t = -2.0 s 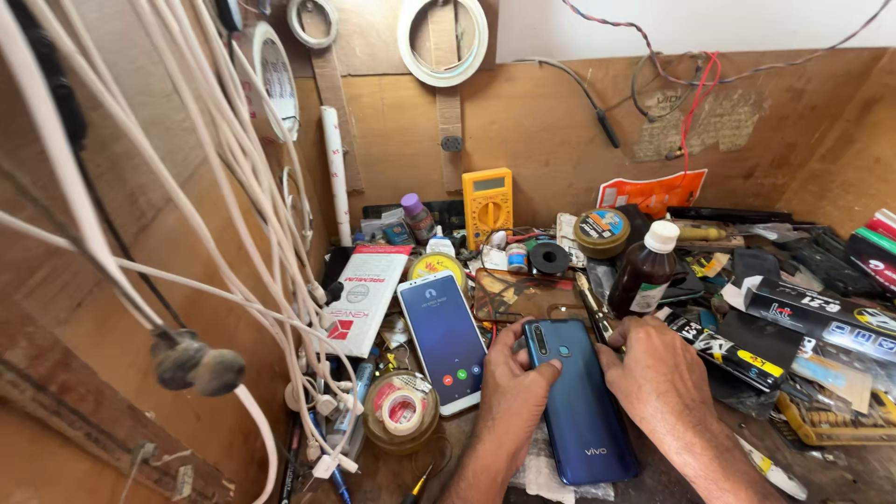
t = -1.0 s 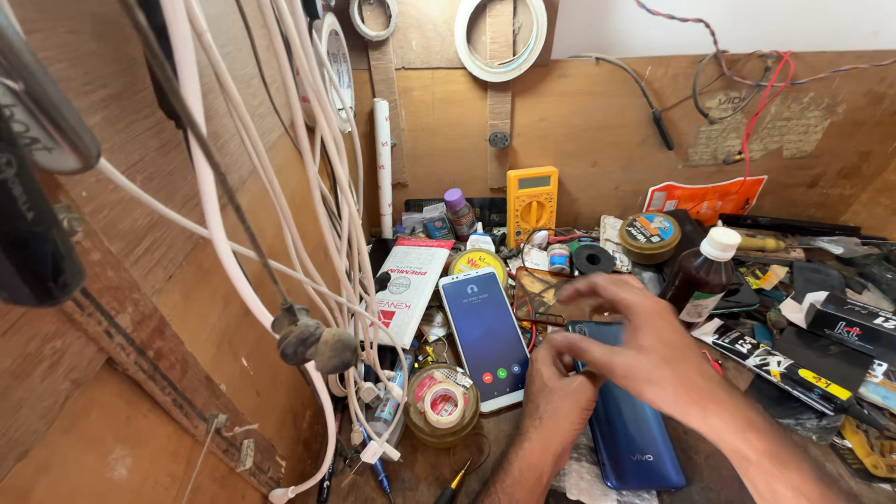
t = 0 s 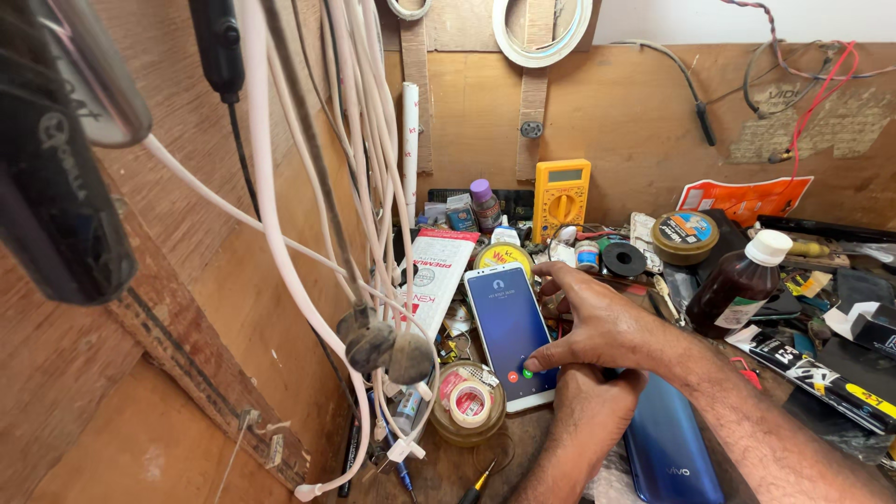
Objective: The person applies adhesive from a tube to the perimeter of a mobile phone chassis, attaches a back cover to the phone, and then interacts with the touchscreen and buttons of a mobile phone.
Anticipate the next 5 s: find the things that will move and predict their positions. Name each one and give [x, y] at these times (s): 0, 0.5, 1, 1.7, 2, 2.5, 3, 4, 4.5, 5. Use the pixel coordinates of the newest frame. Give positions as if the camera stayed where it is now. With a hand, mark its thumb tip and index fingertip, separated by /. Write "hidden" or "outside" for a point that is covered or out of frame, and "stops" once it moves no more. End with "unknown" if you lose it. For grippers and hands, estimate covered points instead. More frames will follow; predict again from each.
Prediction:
right hand: [530, 370]/[529, 266] [536, 373]/[531, 258] [527, 376]/[528, 256] [551, 297]/[555, 291] [536, 355]/[552, 292] [521, 352]/[543, 272] [543, 319]/[565, 272] [545, 312]/[537, 296] [535, 367]/[536, 320] [516, 319]/[534, 239]

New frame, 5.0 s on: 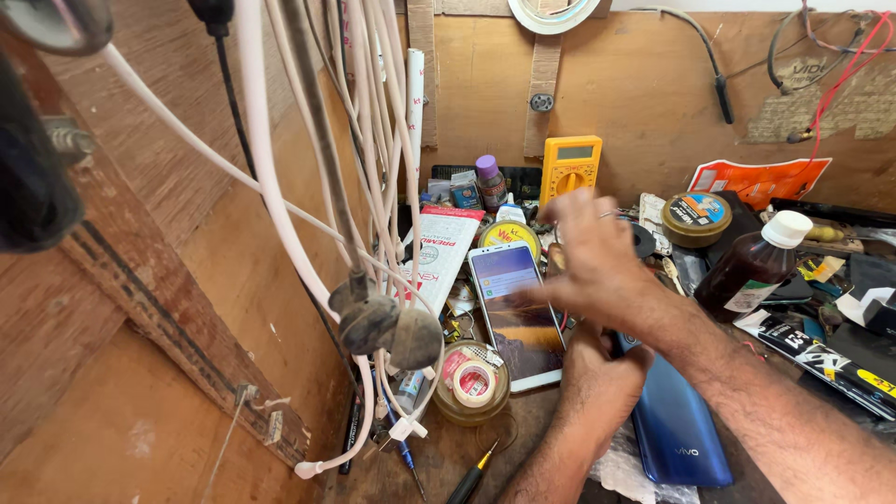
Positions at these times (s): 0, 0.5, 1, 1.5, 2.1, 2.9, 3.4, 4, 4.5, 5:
blue Vivo phone: [666, 400] [670, 405] [669, 401] [679, 400] [680, 425] stops
left hand: [648, 350]/[631, 327] [652, 351]/[641, 331] [656, 349]/[640, 315] [628, 326]/[609, 300] [636, 461]/[601, 382] [602, 459]/[610, 468] [598, 462]/[608, 467] stops
right hand: [521, 303]/[542, 221] [536, 315]/[557, 253] [539, 313]/[557, 257] [687, 371]/[716, 348] [667, 414]/[698, 375] [583, 338]/[564, 313] [563, 356]/[540, 321] [566, 339]/[543, 324] [597, 318]/[575, 307] [567, 374]/[539, 365]

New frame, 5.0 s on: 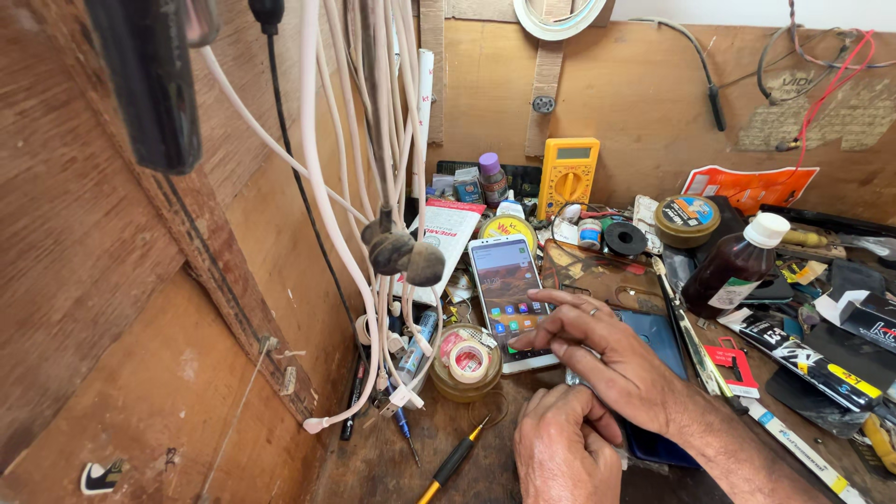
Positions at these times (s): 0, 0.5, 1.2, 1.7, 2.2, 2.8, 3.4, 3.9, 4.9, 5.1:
left hand: [583, 431]/[594, 435] [583, 432]/[596, 436] [590, 399]/[601, 378] [597, 378]/[599, 365] [594, 387]/[599, 350] [595, 390]/[609, 375] [617, 420]/[627, 424] [620, 415]/[626, 425] [607, 357]/[594, 348] [624, 362]/[605, 350]
right hand: [560, 350]/[535, 342] [589, 300]/[563, 288] [582, 272]/[568, 252] [561, 276]/[547, 249] [535, 288]/[531, 232] [572, 276]/[563, 224] [593, 319]/[575, 329] [579, 327]/[549, 328] [680, 390]/[688, 380] [670, 398]/[689, 387]

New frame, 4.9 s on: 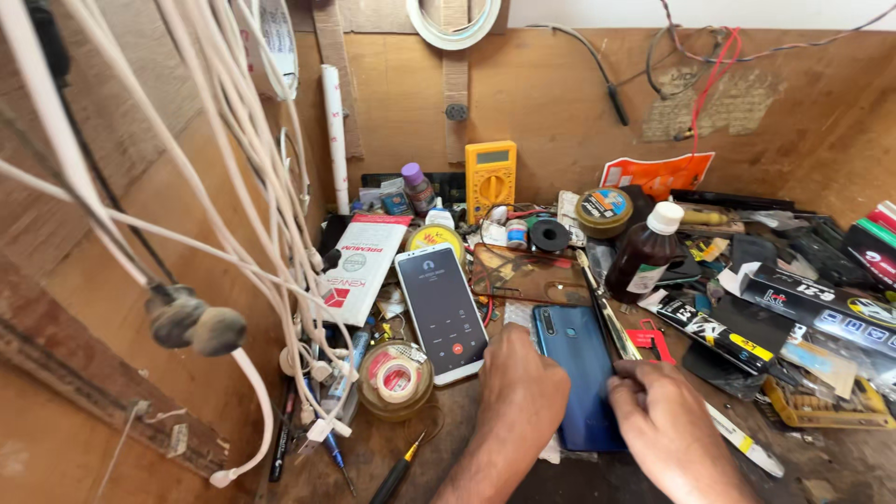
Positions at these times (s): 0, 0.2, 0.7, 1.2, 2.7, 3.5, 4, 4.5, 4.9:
left hand: [541, 357]/[531, 349] [560, 359]/[544, 349] [559, 348]/[556, 331] [549, 323]/[546, 292] [553, 325]/[544, 290] [547, 310]/[554, 290] [539, 306]/[553, 291] [574, 320]/[574, 300] [566, 314]/[564, 291]
right hand: [614, 379]/[623, 368] [606, 388]/[624, 374] [623, 359]/[615, 347] [604, 370]/[599, 349] [586, 463]/[616, 351] [609, 337]/[605, 326] [616, 346]/[615, 333] [623, 339]/[618, 325] [607, 297]/[602, 289]

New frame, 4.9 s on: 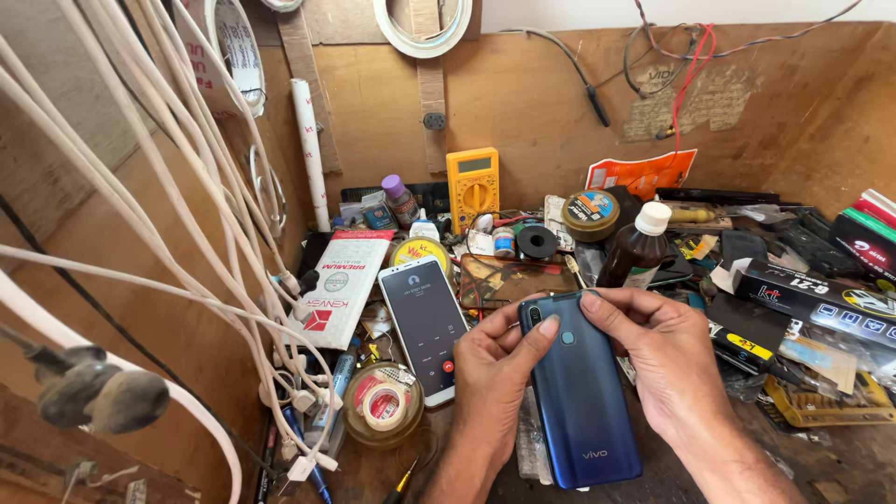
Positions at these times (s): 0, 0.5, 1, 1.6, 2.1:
blue Vivo phone: [577, 388] [560, 385] [560, 380] [561, 379] [553, 376]
left hand: [549, 326]/[545, 301] [517, 310]/[516, 305] [551, 302]/[539, 280] [553, 303]/[535, 275] [541, 296]/[524, 272]
right hand: [592, 304]/[586, 295] [583, 328]/[572, 322] [592, 373]/[585, 360] [584, 354]/[583, 360] [630, 446]/[615, 427]

